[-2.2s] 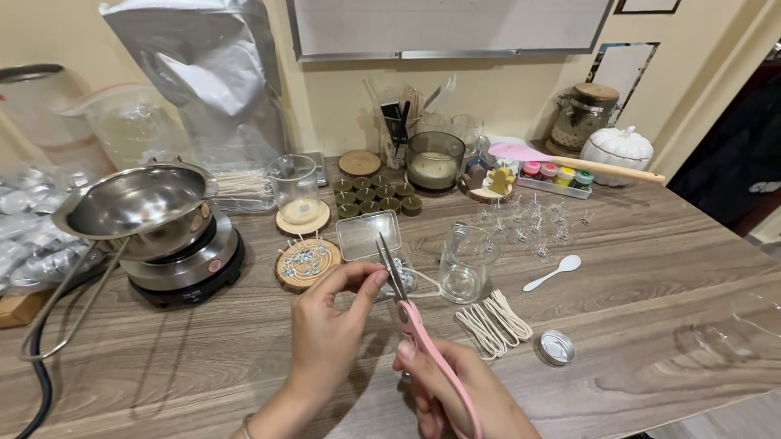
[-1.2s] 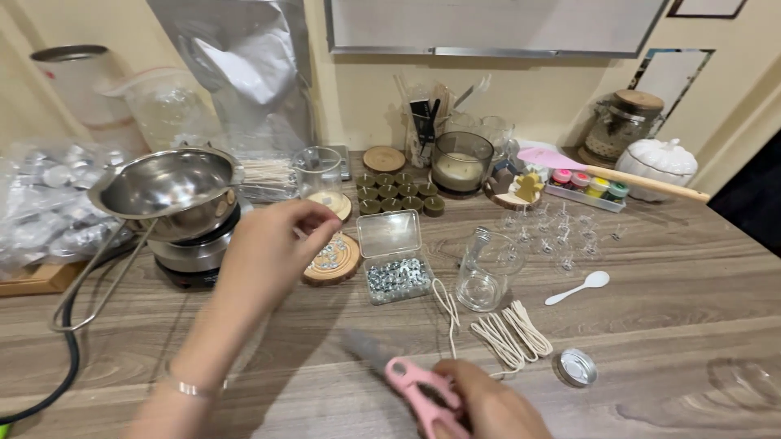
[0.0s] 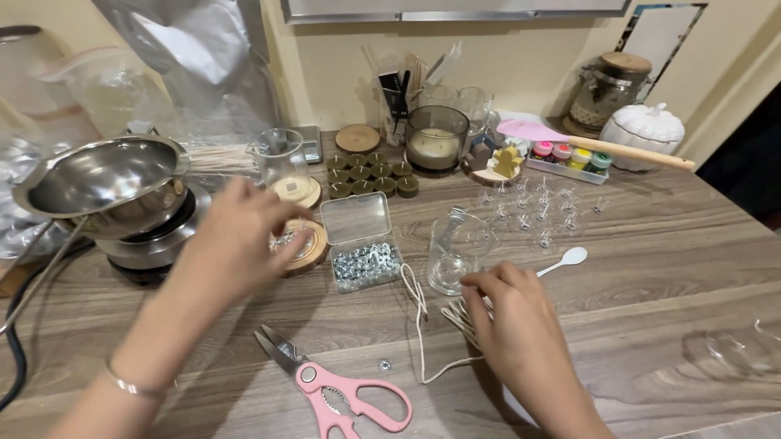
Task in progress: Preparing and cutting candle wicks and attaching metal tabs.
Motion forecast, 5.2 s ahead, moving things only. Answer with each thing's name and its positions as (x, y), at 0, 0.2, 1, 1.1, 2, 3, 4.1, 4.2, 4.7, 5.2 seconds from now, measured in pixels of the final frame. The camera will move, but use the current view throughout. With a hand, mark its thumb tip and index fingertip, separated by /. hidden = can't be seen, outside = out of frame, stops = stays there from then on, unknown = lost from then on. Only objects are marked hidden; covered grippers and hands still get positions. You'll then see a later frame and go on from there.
long white wick string: (420, 322) (420, 322) (415, 295) (416, 304) (368, 301) (389, 322) (387, 334) (391, 336) (373, 321) (362, 319)
metal wick tab: (384, 365) (384, 365) hidden hidden (332, 247) (339, 262) (345, 265) (347, 267) (347, 264) (346, 259)
left hand: (308, 237)/(305, 214) (339, 290)/(339, 273) (379, 372)/(384, 363) (381, 376)/(384, 362) (329, 253)/(330, 235) (335, 270)/(343, 247) (338, 277)/(342, 258) (340, 279)/(341, 259) (341, 279)/(340, 256) (336, 272)/(338, 246)
right hand: (467, 292)/(466, 277) (444, 300)/(445, 292) (430, 293)/(422, 289) (433, 300)/(430, 297) (357, 232)/(354, 228) (359, 261)/(353, 248) (357, 271)/(353, 258) (358, 270)/(357, 257) (357, 266)/(360, 259) (353, 269)/(352, 252)

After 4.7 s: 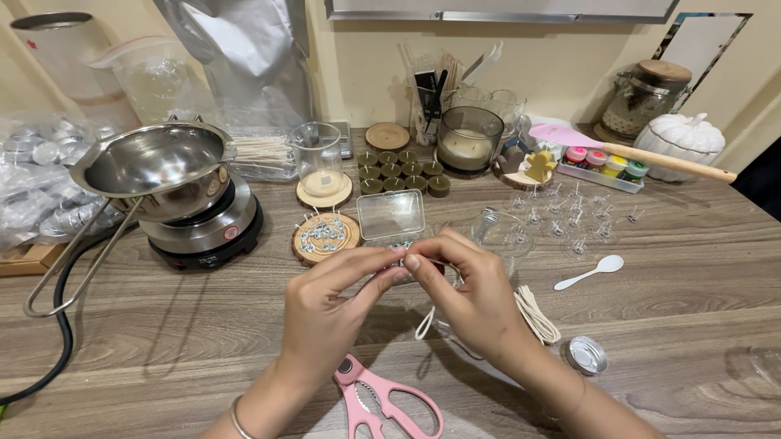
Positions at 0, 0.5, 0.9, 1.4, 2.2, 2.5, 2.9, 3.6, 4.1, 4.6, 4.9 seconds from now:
long white wick string: (432, 320) (420, 316) (421, 316) (435, 322) (416, 327) (413, 325) (418, 327) (424, 315) (427, 315) (431, 314) (441, 323)
left hand: (398, 275)/(397, 252) (390, 268)/(391, 242) (393, 272)/(398, 250) (392, 277)/(399, 259) (385, 266)/(395, 263) (385, 264)/(396, 261) (386, 266)/(398, 263) (385, 268)/(384, 237) (388, 274)/(387, 262) stops
right hand: (412, 263)/(411, 256) (408, 266)/(407, 249) (411, 264)/(414, 252) (407, 270)/(399, 266) (406, 274)/(405, 253) (406, 270)/(407, 250) (409, 273)/(406, 258) (418, 270)/(410, 250) (417, 270)/(406, 249) (414, 271)/(415, 258) (412, 270)/(411, 263)

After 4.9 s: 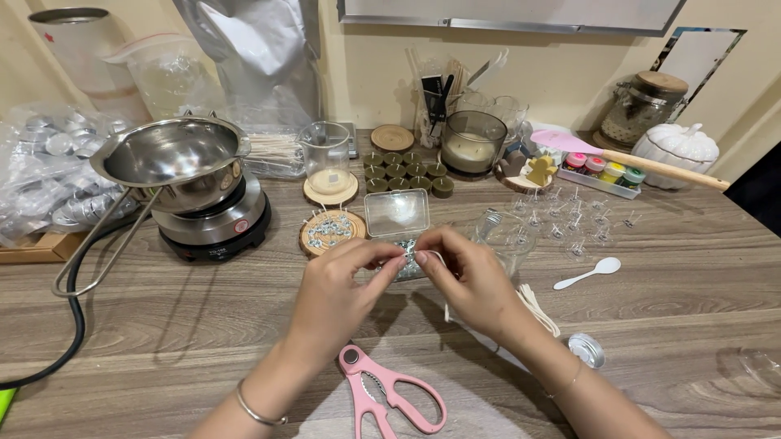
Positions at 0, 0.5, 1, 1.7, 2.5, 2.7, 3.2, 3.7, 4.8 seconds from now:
pink-handled scissors: (372, 378) (372, 378) (381, 394) (449, 335) (423, 309) (424, 306) (424, 316) (428, 307) (340, 389)
long white wick string: (447, 307) (447, 308) (433, 302) (416, 289) (410, 273) (410, 271) (419, 305) (421, 304) (421, 317)
metal wick tab: (409, 254) (405, 257) (396, 252) (387, 243) (389, 249) (389, 247) (393, 259) (398, 258) hidden
left hand: (401, 265)/(398, 250) (399, 263)/(396, 251) (391, 257)/(392, 250) (382, 251)/(383, 245) (384, 257)/(385, 251) (384, 256)/(385, 251) (387, 262)/(386, 257) (392, 264)/(393, 256) (336, 226)/(336, 222)
right hand: (420, 258)/(419, 252) (417, 264)/(411, 250) (401, 427)/(394, 368) (457, 359)/(432, 360) (418, 327)/(396, 325) (420, 327)/(398, 319) (423, 336)/(405, 350) (430, 324)/(410, 342) (365, 415)/(364, 377)

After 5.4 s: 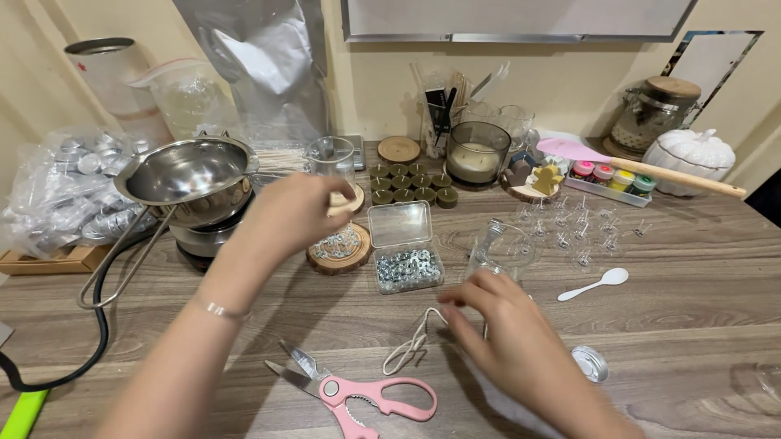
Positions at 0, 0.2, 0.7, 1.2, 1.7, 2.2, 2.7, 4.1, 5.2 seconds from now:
long white wick string: (421, 333) (425, 344) (418, 340) (396, 331) (454, 325) (455, 329) (448, 331) (461, 326) (464, 324)
left hand: (346, 213)/(349, 200) (320, 207)/(320, 194) (410, 369)/(414, 336) (404, 324)/(408, 320) (417, 290)/(413, 265) (417, 294)/(418, 278) (419, 286)/(415, 272) (412, 263)/(416, 253) (412, 246)/(407, 244)
right hand: (445, 311)/(442, 289) (445, 319)/(427, 309) (446, 331)/(437, 318) (424, 354)/(418, 342) (449, 263)/(437, 258) (433, 293)/(423, 287) (433, 283)/(423, 282) (449, 270)/(445, 261) (444, 272)/(442, 263)

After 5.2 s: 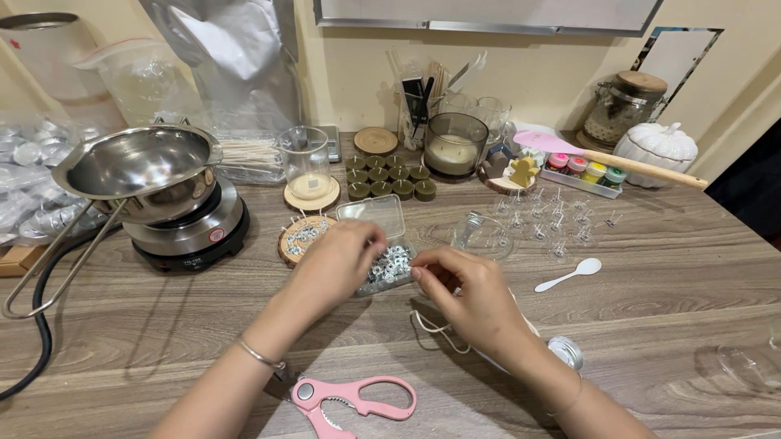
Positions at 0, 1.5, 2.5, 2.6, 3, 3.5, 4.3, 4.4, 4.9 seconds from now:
left hand: (383, 246)/(378, 244) (399, 283)/(402, 266) (395, 276)/(402, 261) (398, 278)/(405, 262) (399, 281)/(403, 265) (398, 275)/(407, 258) (392, 280)/(392, 270) (393, 282)/(393, 270) (387, 277)/(388, 267)
right hand: (417, 273)/(414, 264) (413, 277)/(411, 268) (415, 273)/(411, 264) (414, 274)/(410, 264) (415, 276)/(408, 265) (414, 273)/(407, 271) (406, 284)/(402, 265) (405, 284)/(403, 266) (417, 273)/(414, 257)

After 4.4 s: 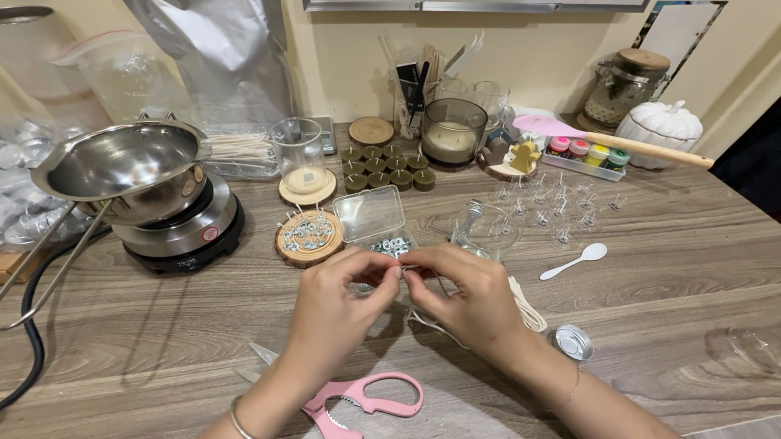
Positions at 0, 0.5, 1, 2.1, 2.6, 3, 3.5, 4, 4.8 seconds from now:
pink-handled scissors: (337, 394) (337, 394) (337, 394) (337, 394) (358, 413) (515, 342) (422, 319) stops
long white wick string: (430, 324) (434, 315) (427, 314) (430, 319) (427, 298) (404, 297) (423, 269) (427, 269) (401, 294)
metal wick tab: (400, 267) (392, 262) (399, 261) (404, 266) (386, 258) (369, 245) (377, 254) (380, 252) (387, 257)
left hand: (395, 275)/(395, 263) (388, 270)/(389, 259) (392, 268)/(390, 254) (398, 274)/(398, 265) (382, 265)/(384, 258) (367, 253)/(367, 248) (376, 262)/(376, 255) (375, 260)/(378, 252) (381, 262)/(384, 255)
right hand: (408, 277)/(405, 258) (421, 265)/(417, 248) (416, 273)/(406, 241) (414, 270)/(414, 254) (393, 408)/(379, 377) (539, 393)/(505, 330) (416, 333)/(409, 341) (419, 342)/(399, 333) (413, 341)/(409, 328)

